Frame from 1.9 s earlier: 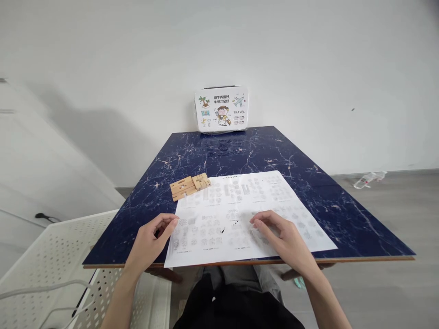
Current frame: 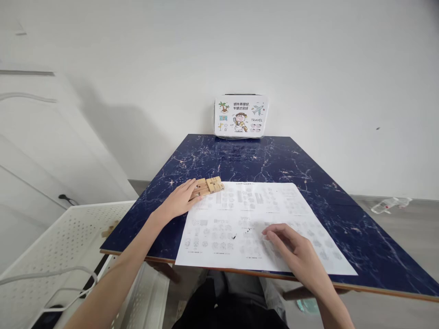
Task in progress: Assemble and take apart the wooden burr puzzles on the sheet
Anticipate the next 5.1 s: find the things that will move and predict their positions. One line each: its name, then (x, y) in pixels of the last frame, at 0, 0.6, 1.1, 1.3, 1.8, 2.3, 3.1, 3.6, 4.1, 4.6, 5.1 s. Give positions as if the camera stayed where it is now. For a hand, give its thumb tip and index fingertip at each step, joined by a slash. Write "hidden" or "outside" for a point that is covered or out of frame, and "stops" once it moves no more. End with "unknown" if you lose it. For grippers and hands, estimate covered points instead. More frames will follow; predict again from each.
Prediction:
flat slotted wooden puzzle piece: (200, 182) (213, 203) (214, 210) (214, 211) (214, 212) (213, 208) (212, 207) (221, 211) (225, 217) (220, 220) (228, 227)
flat notched wooden puzzle piece: (204, 192) (218, 222) (224, 228) (225, 232) (225, 232) (221, 236) (226, 236) (231, 218) (232, 224) (234, 237) (231, 228)
darker flat notched wooden puzzle piece: (202, 187) (216, 213) (222, 219) (227, 219) stops
left hand: (202, 197)/(200, 182) (216, 225)/(215, 208) (215, 226)/(212, 211) (209, 217)/(209, 212) (212, 216)/(207, 222) (208, 211)/(205, 220) (203, 211)/(205, 217) (219, 221)/(217, 221) (223, 229)/(221, 229) (214, 231)/(212, 229) (223, 238)/(220, 239)
right hand: (270, 233)/(266, 235) (270, 233)/(266, 235) (271, 232)/(267, 234) (271, 232)/(267, 234) (267, 233)/(263, 235) (234, 235)/(226, 229) (236, 237)/(235, 240) (240, 223)/(238, 233) (242, 226)/(238, 239) (242, 233)/(234, 245) (242, 233)/(234, 243)

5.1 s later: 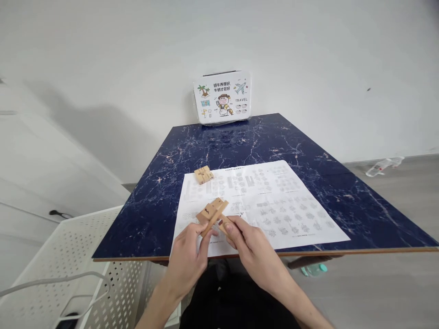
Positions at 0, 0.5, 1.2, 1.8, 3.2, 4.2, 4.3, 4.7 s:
flat slotted wooden puzzle piece: (215, 218) (219, 219) (218, 223) (239, 217) (239, 212) (259, 195) stops
flat notched wooden puzzle piece: (219, 218) (217, 218) (215, 217) (234, 210) (234, 205) (247, 188) stops
darker flat notched wooden puzzle piece: (208, 211) (208, 211) (208, 211) (209, 211) (192, 207) (246, 209) (248, 209) (254, 206)
left hand: (210, 231)/(209, 231) (213, 232)/(213, 228) (211, 236)/(216, 227) (205, 224)/(205, 217) (196, 203)/(199, 214) (234, 213)/(241, 214) (237, 212)/(241, 210) (241, 208)/(244, 205)
right hand: (227, 222)/(221, 234) (226, 222)/(226, 240) (224, 226)/(226, 245) (242, 220)/(240, 237) (245, 212)/(242, 228) (259, 202)/(264, 225) (260, 201)/(264, 222) (262, 200)/(268, 224)

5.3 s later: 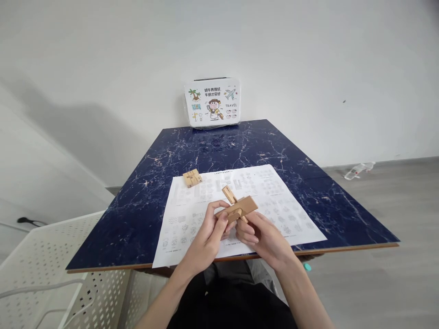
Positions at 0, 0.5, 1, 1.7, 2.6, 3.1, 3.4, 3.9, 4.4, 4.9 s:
flat slotted wooden puzzle piece: (231, 224) (231, 222) (233, 222) (228, 218) (245, 177) (258, 174) stops
flat notched wooden puzzle piece: (232, 198) (232, 204) (231, 207) (229, 213) (248, 180) (260, 174) stops
darker flat notched wooden puzzle piece: (239, 208) (239, 211) (240, 212) (237, 209) (246, 181) (261, 173) stops
notched wooden puzzle block: (188, 179) (188, 179) (188, 179) (188, 179) (188, 179) (188, 179) (188, 179) (190, 180) (191, 193) (188, 222)
notched wooden puzzle block: (192, 178) (192, 178) (192, 178) (192, 178) (192, 178) (192, 178) (192, 178) (193, 179) (195, 192) (197, 220)
notched wooden puzzle block: (197, 177) (197, 177) (197, 177) (197, 177) (197, 177) (197, 177) (197, 177) (197, 178) (200, 191) (204, 218)
left hand: (228, 213)/(232, 211) (225, 212)/(227, 212) (224, 214)/(225, 213) (220, 212)/(222, 212) (186, 216)/(187, 220) (188, 218)/(188, 223) (190, 218)/(190, 223) (204, 186)/(193, 170) (209, 201)/(198, 186) (206, 239)/(198, 205)
right hand: (242, 210)/(250, 229) (240, 217)/(251, 236) (240, 221)/(253, 241) (238, 219)/(239, 238) (252, 183)/(259, 198) (263, 181)/(264, 190) (263, 199)/(267, 200) (263, 210)/(265, 207) (263, 209)/(264, 206) (225, 231)/(220, 217)

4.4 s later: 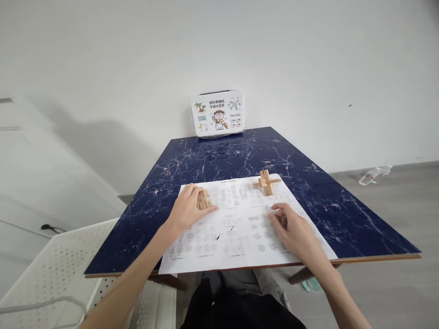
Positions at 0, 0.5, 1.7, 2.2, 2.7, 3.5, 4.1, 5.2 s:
notched wooden puzzle block: (200, 200) (197, 228) (193, 229) (190, 225) stops
notched wooden puzzle block: (203, 199) (205, 226) (206, 230) (206, 230) (210, 230) (206, 242) (202, 254) (208, 241)
notched wooden puzzle block: (208, 198) (212, 224) (224, 229) (222, 229) (225, 229) (219, 247) (211, 269) (213, 240)
left hand: (217, 208)/(206, 194) (215, 246)/(206, 212) (199, 242)/(195, 220) (205, 248)/(199, 216) (213, 245)/(213, 218) (224, 269)/(226, 250) (212, 287)/(223, 245) (211, 237)/(219, 251)
right hand: (271, 216)/(272, 213) (233, 238)/(228, 224) (223, 241)/(221, 219) (222, 242)/(220, 218) (228, 241)/(220, 216) (238, 267)/(191, 249) (215, 276)/(191, 247) (218, 249)/(204, 223)

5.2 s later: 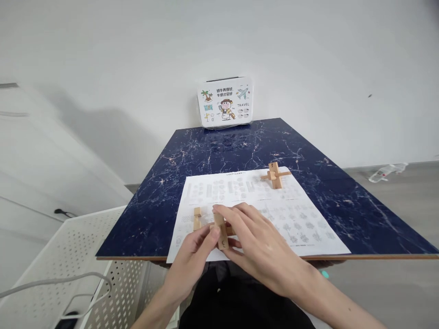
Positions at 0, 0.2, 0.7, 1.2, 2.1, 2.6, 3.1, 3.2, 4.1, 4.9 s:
notched wooden puzzle block: (198, 218) (198, 218) (195, 221) (200, 222) (235, 214) (224, 217) (233, 216) (231, 215) (226, 215) (216, 213)
notched wooden puzzle block: (215, 230) (210, 234) (178, 219) (179, 221) (218, 219) (213, 221) (224, 221) (224, 221) (223, 222) (217, 224)
notched wooden puzzle block: (221, 229) (213, 227) (169, 221) (170, 221) (218, 206) (214, 207) (227, 208) (227, 208) (229, 208) (215, 206)
left hand: (218, 226)/(226, 240) (218, 230)/(217, 251) (171, 220)/(181, 225) (171, 220)/(180, 225) (213, 204)/(216, 205) (209, 205)/(213, 203) (222, 206)/(226, 203) (222, 207)/(226, 201) (220, 208)/(224, 199) (224, 230)/(219, 202)
right hand: (225, 239)/(211, 212) (218, 241)/(205, 215) (202, 232)/(198, 212) (204, 234)/(201, 210) (234, 231)/(226, 203) (224, 230)/(214, 207) (233, 222)/(223, 207) (231, 221)/(222, 208) (226, 218)/(219, 215) (225, 213)/(223, 213)

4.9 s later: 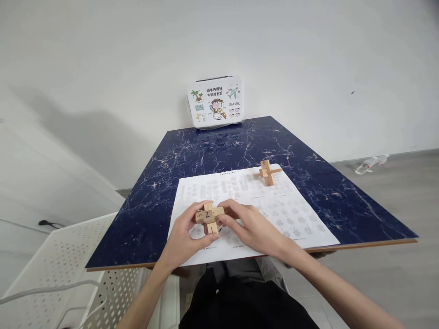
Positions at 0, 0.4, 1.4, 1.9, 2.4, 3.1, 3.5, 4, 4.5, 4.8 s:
flat slotted wooden puzzle piece: (265, 173) (265, 173) (265, 173) (265, 173) (265, 173) (265, 173) (265, 173) (265, 173) (258, 168) (241, 194)
flat notched wooden puzzle piece: (268, 173) (268, 173) (268, 173) (268, 173) (268, 173) (268, 173) (268, 173) (268, 173) (258, 167) (242, 193)
darker flat notched wooden puzzle piece: (270, 172) (270, 172) (270, 172) (270, 172) (270, 172) (270, 172) (270, 172) (270, 172) (259, 170) (242, 194)
notched wooden puzzle block: (209, 216) (208, 226) (289, 184) stops
notched wooden puzzle block: (211, 227) (212, 235) (288, 188) stops
notched wooden puzzle block: (209, 208) (209, 215) (290, 177) stops
left hand: (218, 232)/(213, 204) (218, 243)/(214, 208) (193, 224)/(194, 217) (193, 224)/(194, 219) (193, 225)/(194, 220) (197, 224)/(199, 220) (198, 221)/(202, 218) (197, 223)/(200, 222) (196, 223)/(199, 221) (202, 221)/(203, 213)
right hand: (218, 215)/(216, 215) (215, 218)/(228, 237) (295, 190)/(301, 191) (275, 207)/(275, 213) (276, 206)/(277, 213) (275, 207)/(276, 213) (275, 207)/(276, 212) (254, 192)/(259, 172) (248, 183)/(249, 175) (249, 196)/(248, 204)

